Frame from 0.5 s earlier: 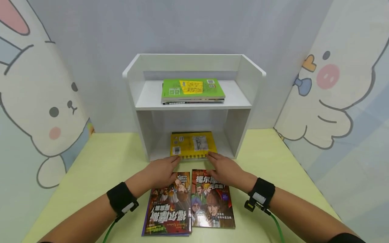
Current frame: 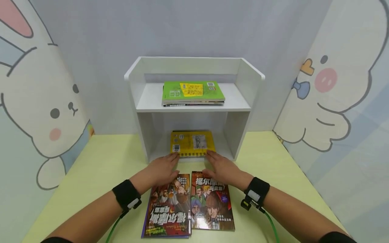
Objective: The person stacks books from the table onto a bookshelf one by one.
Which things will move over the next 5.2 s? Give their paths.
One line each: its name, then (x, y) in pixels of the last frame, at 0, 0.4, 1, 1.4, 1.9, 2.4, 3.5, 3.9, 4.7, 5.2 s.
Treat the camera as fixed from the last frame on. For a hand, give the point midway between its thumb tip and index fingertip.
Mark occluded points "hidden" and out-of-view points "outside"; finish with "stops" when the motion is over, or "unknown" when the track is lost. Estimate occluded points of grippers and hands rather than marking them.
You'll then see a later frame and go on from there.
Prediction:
Sherlock Holmes comic with green badge: (168, 203) (168, 203) (168, 203) (168, 203) (170, 202) (169, 204) (189, 179) (200, 143) (199, 96) (199, 90)
left hand: (182, 164) (183, 164) (176, 203) (175, 216) (176, 221) (178, 224) (180, 184) (180, 152) (177, 107) (177, 101)
right hand: (208, 162) (208, 160) (212, 200) (195, 214) (184, 219) (186, 227) (212, 170) (225, 149) (219, 104) (221, 98)

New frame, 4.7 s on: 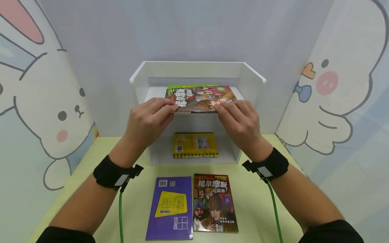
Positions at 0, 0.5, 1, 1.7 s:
Sherlock Holmes comic with green badge: (201, 99) (202, 93) (198, 101) (195, 92)
right hand: (220, 107) (223, 101) (216, 108) (211, 103)

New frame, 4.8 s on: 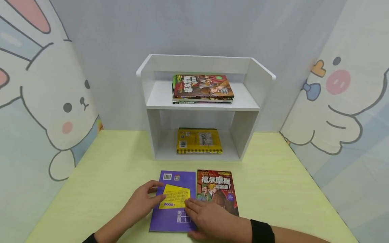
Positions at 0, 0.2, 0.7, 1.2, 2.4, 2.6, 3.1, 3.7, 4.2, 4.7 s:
purple book with yellow label: (175, 200) (175, 199) (175, 196) (184, 205) (200, 140) stops
left hand: (168, 190) (162, 188) (165, 185) (179, 187) (184, 140) (183, 136) (185, 139) (196, 159) (214, 208) (212, 213)
right hand: (188, 221) (188, 221) (190, 212) (205, 179) (222, 139) (219, 139) (218, 142) (225, 152) (225, 175) (225, 180)

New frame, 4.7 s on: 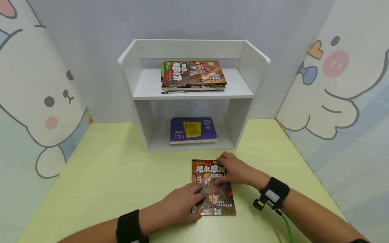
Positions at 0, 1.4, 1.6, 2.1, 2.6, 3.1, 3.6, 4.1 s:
Sherlock Holmes comic with purple badge: (213, 186) (195, 184) (195, 184) (196, 183) (197, 188) (196, 160) (193, 130) (192, 129)
left hand: (207, 204) (171, 167) (168, 170) (170, 173) (174, 179) (175, 148) (176, 120) (176, 121)
right hand: (219, 171) (222, 170) (222, 170) (223, 169) (221, 169) (222, 145) (215, 121) (212, 120)

